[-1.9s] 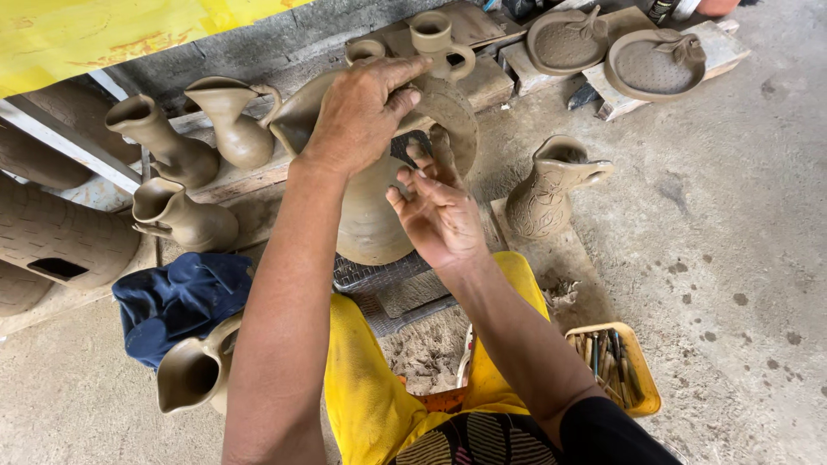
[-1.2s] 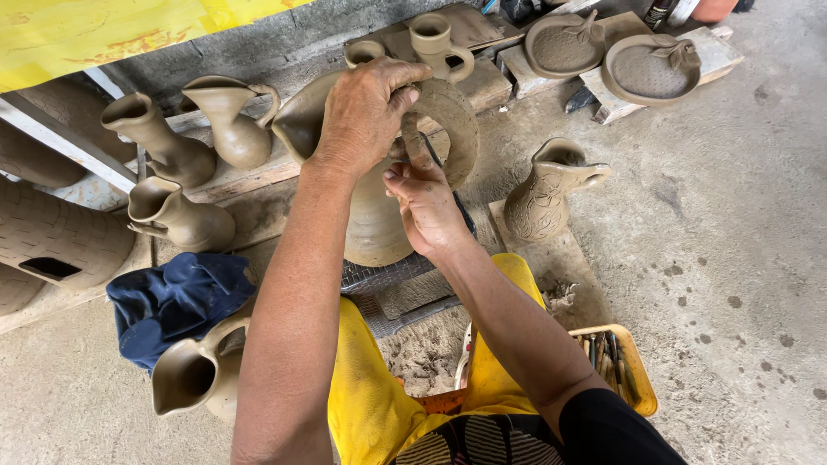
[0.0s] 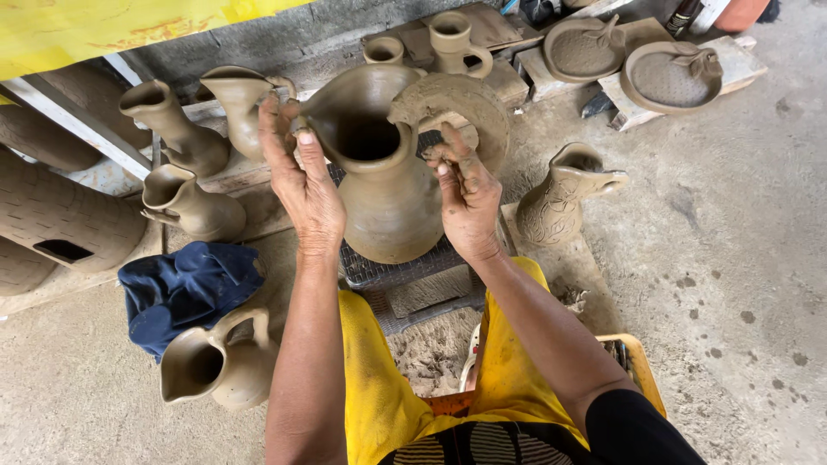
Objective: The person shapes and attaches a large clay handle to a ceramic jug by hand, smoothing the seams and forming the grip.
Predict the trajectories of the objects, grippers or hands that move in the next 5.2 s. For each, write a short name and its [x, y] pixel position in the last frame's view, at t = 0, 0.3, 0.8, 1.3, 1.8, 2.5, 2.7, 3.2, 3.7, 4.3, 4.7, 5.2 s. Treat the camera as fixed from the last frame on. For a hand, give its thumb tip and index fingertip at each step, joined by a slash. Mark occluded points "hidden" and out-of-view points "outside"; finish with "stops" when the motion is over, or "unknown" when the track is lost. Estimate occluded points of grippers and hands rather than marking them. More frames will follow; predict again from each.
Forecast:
large curved clay jug handle: [481, 103] [480, 97] [479, 93] [480, 101] [472, 91] stops
left hand: [303, 130]/[261, 97] [297, 221]/[280, 205] [387, 312]/[384, 299] [396, 312]/[393, 299] [395, 309]/[392, 296] [396, 309]/[393, 298] [397, 309]/[394, 297] [397, 308]/[394, 298] [399, 310]/[397, 299] stops
right hand: [438, 165]/[443, 135] [469, 194]/[462, 177] [452, 184]/[450, 177] [442, 215]/[437, 206] [412, 133]/[411, 119] [425, 157]/[419, 125] [417, 168]/[430, 124] [413, 175]/[419, 129] [431, 159]/[415, 114] [431, 164]/[398, 103] [414, 160]/[405, 132] [422, 128]/[447, 50]

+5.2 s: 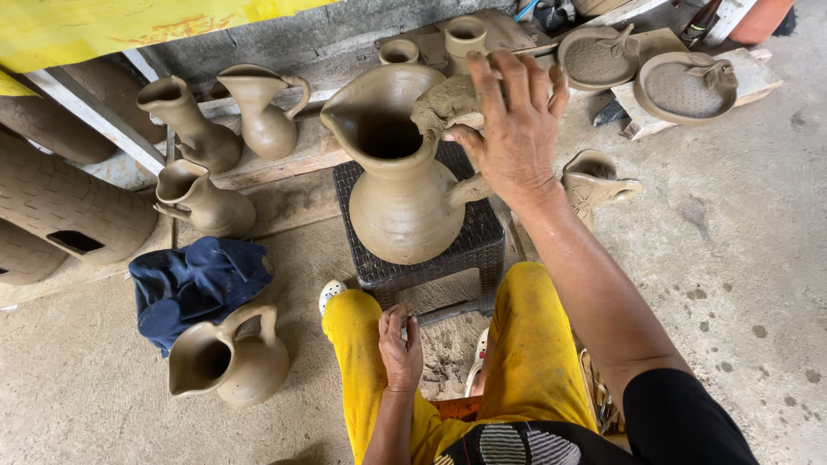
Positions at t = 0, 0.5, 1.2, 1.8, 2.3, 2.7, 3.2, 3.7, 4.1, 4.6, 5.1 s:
right hand: [445, 136]/[476, 61] [447, 123]/[469, 68] [460, 101]/[471, 67] [427, 120]/[473, 65] [438, 171]/[434, 130] [429, 190]/[425, 158] [417, 196]/[436, 144] [424, 202]/[429, 158] [459, 146]/[492, 109] [436, 130]/[470, 74] [435, 125]/[483, 69]

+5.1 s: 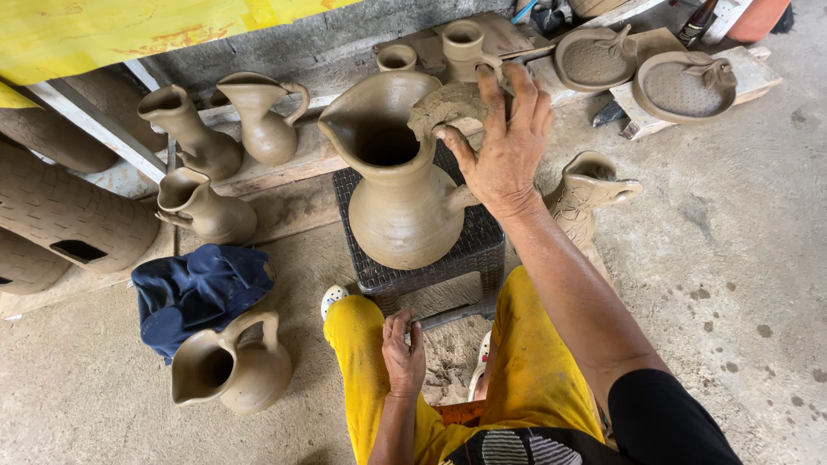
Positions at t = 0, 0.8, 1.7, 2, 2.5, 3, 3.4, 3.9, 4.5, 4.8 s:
large curved clay jug handle: [494, 103] [493, 105] [490, 106] [493, 106] [489, 105] [495, 112] [490, 123] stops
left hand: [417, 325]/[417, 313] [417, 324]/[416, 313] [418, 325]/[418, 313] [416, 325]/[416, 313] [416, 325]/[416, 312] [428, 297]/[423, 281] [476, 136]/[479, 60] [464, 122]/[451, 101] [458, 138]/[484, 89] [452, 129]/[489, 84]
right hand: [436, 130]/[483, 75] [432, 126]/[477, 76] [448, 103]/[487, 54] [529, 107]/[550, 70] [437, 124]/[477, 85] [533, 137]/[541, 111] [510, 146]/[515, 111] stops

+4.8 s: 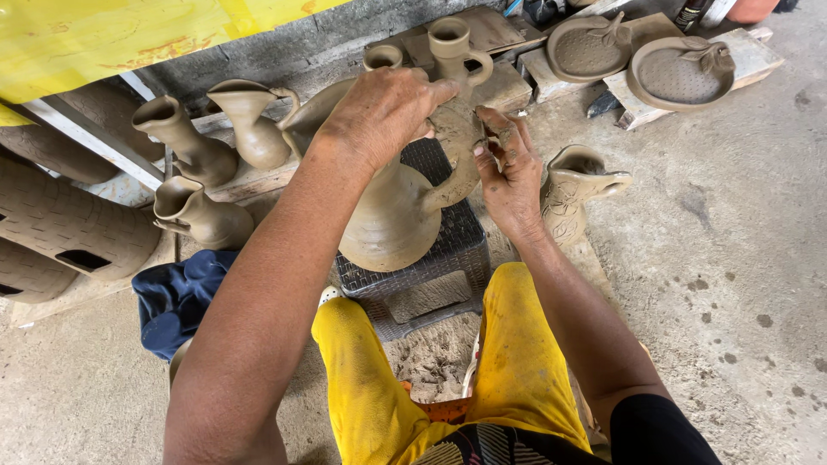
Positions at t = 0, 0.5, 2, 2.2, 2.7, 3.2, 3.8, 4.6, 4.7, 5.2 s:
left hand: [420, 130]/[453, 82] [443, 147]/[453, 85] [447, 273]/[448, 274] [458, 330]/[458, 330] [450, 337]/[443, 322] [455, 328]/[456, 318] [441, 338]/[442, 328] [441, 340]/[444, 330] [437, 336]/[440, 327] [427, 188]/[411, 130]
right hand: [474, 145]/[479, 112] [520, 165]/[540, 139] [518, 203]/[517, 193] [518, 204]/[518, 199] [520, 199]/[519, 201] [510, 209]/[515, 190] [529, 184]/[547, 164] [446, 128]/[453, 73] [449, 132]/[471, 61] [511, 204]/[540, 166]

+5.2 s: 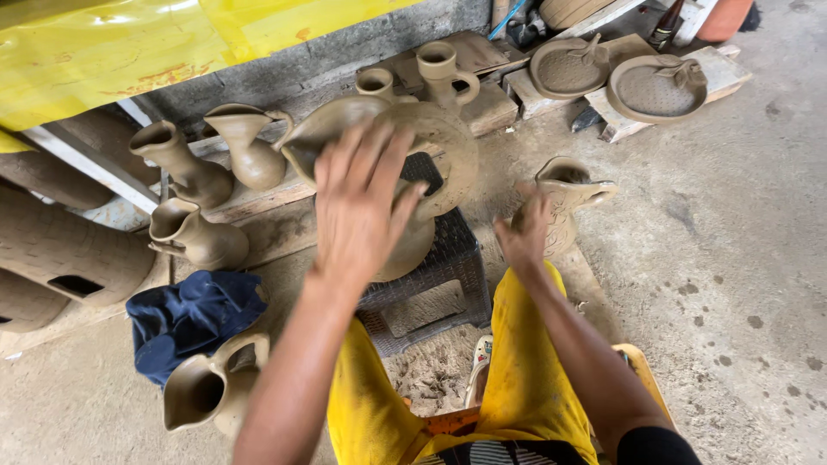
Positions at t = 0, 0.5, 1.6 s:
left hand: [420, 197]/[403, 144] [404, 131]/[430, 99] [400, 134]/[434, 100]
right hand: [499, 215]/[524, 178] [502, 237]/[512, 209] [506, 236]/[513, 210]

